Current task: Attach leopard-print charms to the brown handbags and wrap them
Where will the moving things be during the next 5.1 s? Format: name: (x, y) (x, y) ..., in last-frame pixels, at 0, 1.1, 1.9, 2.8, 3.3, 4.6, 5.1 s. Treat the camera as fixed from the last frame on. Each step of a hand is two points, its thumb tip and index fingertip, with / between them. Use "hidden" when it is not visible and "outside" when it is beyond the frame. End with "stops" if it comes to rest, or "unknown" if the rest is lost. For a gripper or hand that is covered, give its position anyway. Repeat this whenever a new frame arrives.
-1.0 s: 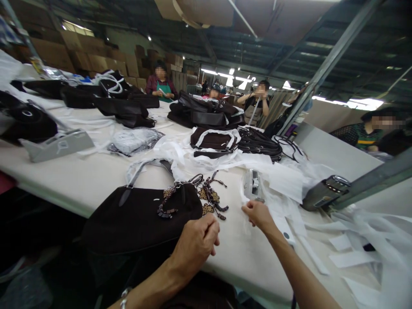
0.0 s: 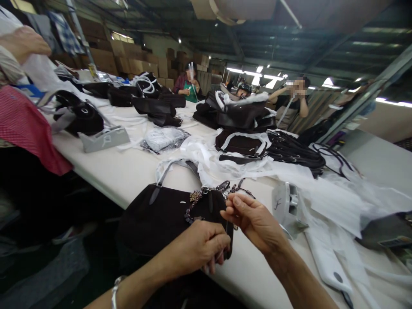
left hand: (229, 237)/(228, 252) (201, 194)/(202, 195) (201, 191)/(200, 195) (202, 194)/(202, 198) (201, 193)/(202, 199) (199, 194)/(201, 195) (200, 194)/(202, 195)
right hand: (234, 199)/(229, 198) (209, 194)/(206, 190) (208, 197)/(204, 193) (205, 195)/(202, 192) (204, 196)/(201, 194) (207, 199)/(203, 196) (211, 200)/(207, 199)

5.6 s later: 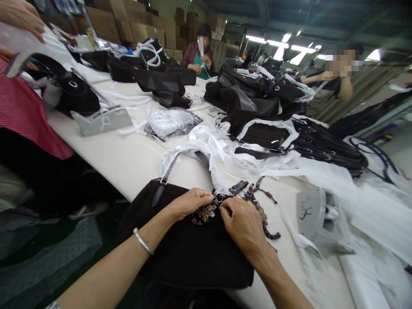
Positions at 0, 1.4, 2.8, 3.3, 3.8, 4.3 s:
leopard-print charm with beaded cord: (205, 211) (210, 215) (213, 213) (213, 203) (212, 207) (215, 210)
left hand: (219, 199)/(217, 207) (219, 207)/(218, 202) (216, 204)/(222, 202) (213, 185)/(214, 189) (223, 188)/(219, 188) (221, 196)/(223, 199)
right hand: (224, 206)/(223, 211) (224, 204)/(221, 208) (226, 202)/(221, 204) (228, 203)/(225, 203) (227, 218)/(228, 224) (228, 209)/(229, 203)

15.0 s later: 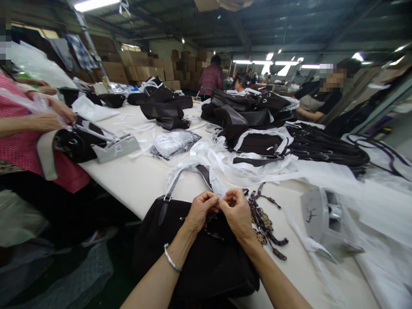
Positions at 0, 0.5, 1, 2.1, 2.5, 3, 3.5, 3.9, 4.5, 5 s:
leopard-print charm with beaded cord: (212, 218) (212, 219) (212, 218) (215, 211) (200, 209) (223, 239) (220, 240) (214, 233) stops
left hand: (219, 198)/(217, 200) (218, 198)/(216, 200) (220, 199)/(218, 202) (215, 216)/(216, 204) (200, 211)/(200, 209) (220, 262)/(230, 244) (227, 227)/(221, 228) (218, 227)/(215, 224) (222, 229)/(219, 231) (221, 229)/(216, 232)
right hand: (221, 199)/(228, 195) (222, 200)/(227, 195) (223, 200)/(227, 195) (224, 225)/(224, 229) (223, 236)/(218, 235) (220, 228)/(224, 231) (220, 232)/(220, 226) (226, 223)/(231, 225) (211, 258)/(210, 231) (323, 219)/(304, 214)

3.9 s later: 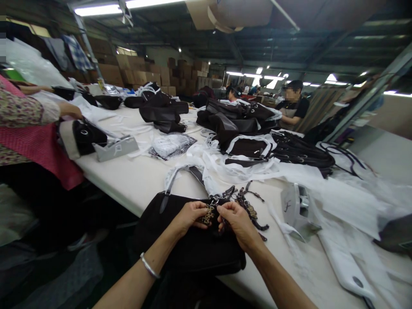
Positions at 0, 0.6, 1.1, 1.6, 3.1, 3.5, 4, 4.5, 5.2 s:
leopard-print charm with beaded cord: (209, 215) (206, 214) (207, 217) (203, 214) (199, 212) (195, 197) (197, 216) (201, 218) (203, 221)
white wrapping sheet: (350, 208) (350, 208) (350, 208) (347, 204) (269, 217) (177, 268) (189, 247) (193, 242) (195, 241)
left hand: (212, 211)/(209, 211) (216, 211)/(213, 215) (214, 213)/(210, 218) (208, 210)/(202, 211) (208, 205)/(207, 208) (208, 196)/(208, 197) (206, 207)/(205, 199) (208, 209)/(197, 195) (209, 213)/(196, 194)
right hand: (218, 206)/(223, 209) (207, 235)/(206, 215) (289, 200)/(278, 199) (346, 214)/(343, 211) (298, 211)/(286, 219) (191, 230)/(199, 229) (206, 212)/(206, 216) (209, 207)/(207, 213) (207, 207)/(207, 209)

